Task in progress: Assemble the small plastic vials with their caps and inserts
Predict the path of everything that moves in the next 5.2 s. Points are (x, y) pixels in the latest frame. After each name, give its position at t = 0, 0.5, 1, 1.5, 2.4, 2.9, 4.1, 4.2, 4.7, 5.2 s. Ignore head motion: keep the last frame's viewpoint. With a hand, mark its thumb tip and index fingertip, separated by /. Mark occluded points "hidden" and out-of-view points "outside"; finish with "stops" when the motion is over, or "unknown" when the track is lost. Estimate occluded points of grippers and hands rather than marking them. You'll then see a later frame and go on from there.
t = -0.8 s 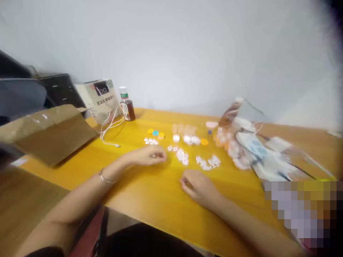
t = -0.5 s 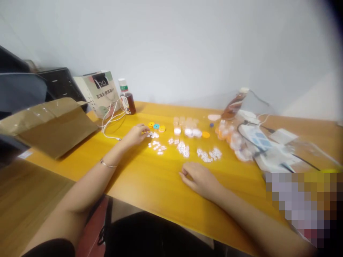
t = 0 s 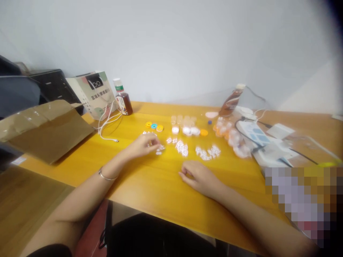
small white disc insert: (159, 146) (170, 164) (170, 164) (170, 164) hidden hidden hidden hidden hidden hidden
orange round cap: (149, 124) (149, 124) (149, 123) (167, 149) (172, 164) (172, 164) (172, 164) (172, 164) hidden hidden
small white gear insert: hidden (136, 144) (136, 144) (136, 144) (136, 144) (136, 144) (145, 140) (156, 145) (176, 164) hidden
left hand: (160, 146)/(159, 146) (169, 156)/(169, 155) (150, 127)/(148, 121) (162, 147)/(164, 142) (137, 138)/(136, 139) (136, 144)/(135, 143) (145, 142)/(145, 139) (155, 148)/(155, 146) (176, 166)/(178, 167) (177, 167)/(178, 166)
right hand: (183, 173)/(187, 176) (183, 173)/(187, 176) (183, 172)/(187, 175) (183, 172)/(187, 176) (183, 172)/(187, 176) (183, 172)/(188, 176) (181, 165)/(180, 169) stops

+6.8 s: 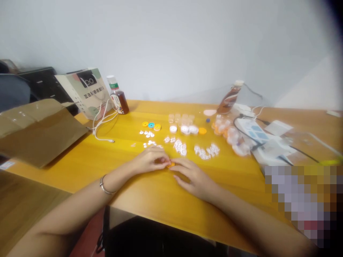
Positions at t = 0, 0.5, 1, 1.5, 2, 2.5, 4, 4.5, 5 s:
left hand: (169, 165)/(169, 164) (169, 165)/(168, 164) (172, 168)/(173, 166) (173, 168)/(174, 166) (170, 168)/(176, 165) (170, 171)/(179, 166) (156, 147)/(158, 145) (159, 148)/(161, 147) (156, 155)/(157, 155)
right hand: (177, 176)/(169, 170) (177, 179)/(167, 170) (180, 180)/(172, 171) (181, 179)/(173, 172) (182, 178)/(174, 171) (182, 176)/(175, 168) (183, 173)/(177, 166) stops

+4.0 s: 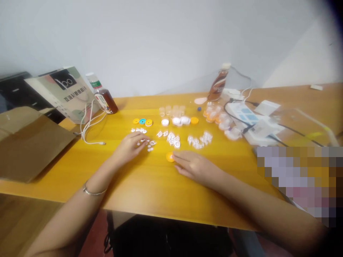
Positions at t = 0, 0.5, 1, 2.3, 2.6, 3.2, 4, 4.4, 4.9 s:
small white gear insert: hidden hidden (150, 148) (171, 153) (172, 153) (172, 154) hidden hidden hidden
left hand: (148, 143)/(151, 141) (152, 144)/(154, 143) (150, 152)/(152, 151) (171, 154)/(170, 154) (173, 153)/(171, 155) (173, 154)/(172, 156) (174, 157)/(174, 160) (172, 156)/(174, 157) (170, 148)/(172, 146)
right hand: (178, 165)/(172, 160) (177, 165)/(172, 160) (176, 163)/(172, 160) (172, 161)/(171, 156) (172, 161)/(174, 156) (172, 161)/(174, 157) (172, 161)/(175, 157) (173, 160)/(174, 153) (174, 157)/(177, 149)

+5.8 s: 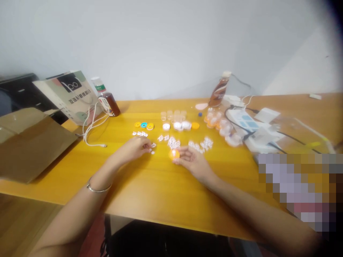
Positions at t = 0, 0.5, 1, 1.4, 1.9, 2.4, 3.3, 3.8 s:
small white gear insert: hidden hidden (152, 151) (152, 152) (172, 155) (173, 157) (174, 155) hidden
left hand: (150, 150)/(151, 150) (150, 150)/(151, 150) (153, 154)/(153, 153) (152, 155)/(152, 154) (168, 159)/(171, 158) (166, 162)/(172, 162) (159, 142)/(162, 139) (168, 129)/(168, 128)

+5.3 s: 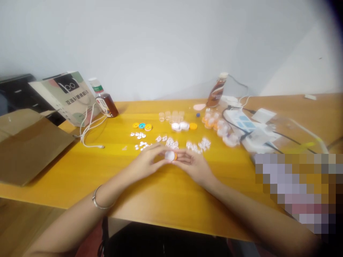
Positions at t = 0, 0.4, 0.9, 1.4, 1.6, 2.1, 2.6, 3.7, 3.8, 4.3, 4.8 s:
white round cap: (170, 156) (171, 159) (171, 161) (171, 162) (170, 162) (170, 160) (170, 160) (170, 162) (170, 162) (170, 164) (171, 165)
left hand: (169, 161)/(174, 152) (168, 162)/(175, 153) (167, 164)/(175, 155) (168, 165)/(176, 157) (168, 165)/(175, 158) (169, 163)/(174, 157) (168, 162)/(174, 158) (171, 167)/(175, 157) (171, 167)/(174, 158) (171, 170)/(176, 162) (169, 164)/(171, 164)

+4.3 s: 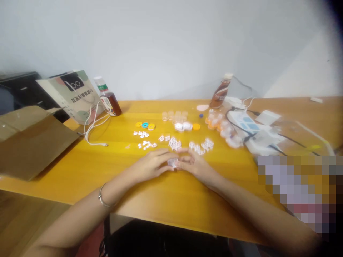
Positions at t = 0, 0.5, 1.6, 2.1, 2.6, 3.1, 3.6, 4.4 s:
white plastic clip insert: hidden hidden (193, 147) (181, 151) (174, 152) stops
white ring insert: (162, 138) (162, 138) (162, 138) (162, 139) (162, 141) (169, 148) (170, 149) (171, 149)
left hand: (174, 169)/(179, 162) (172, 164)/(174, 164) (155, 147)/(158, 148) (162, 144)/(166, 141) (162, 143)/(163, 144) (169, 148)/(168, 149) (171, 148)/(169, 149) (172, 149)/(171, 148)
right hand: (176, 163)/(178, 153) (175, 165)/(178, 157) (195, 153)/(193, 156) (179, 153)/(181, 150) (172, 150)/(173, 150) (174, 152)/(174, 148) (174, 152)/(174, 149) (173, 153)/(173, 151)

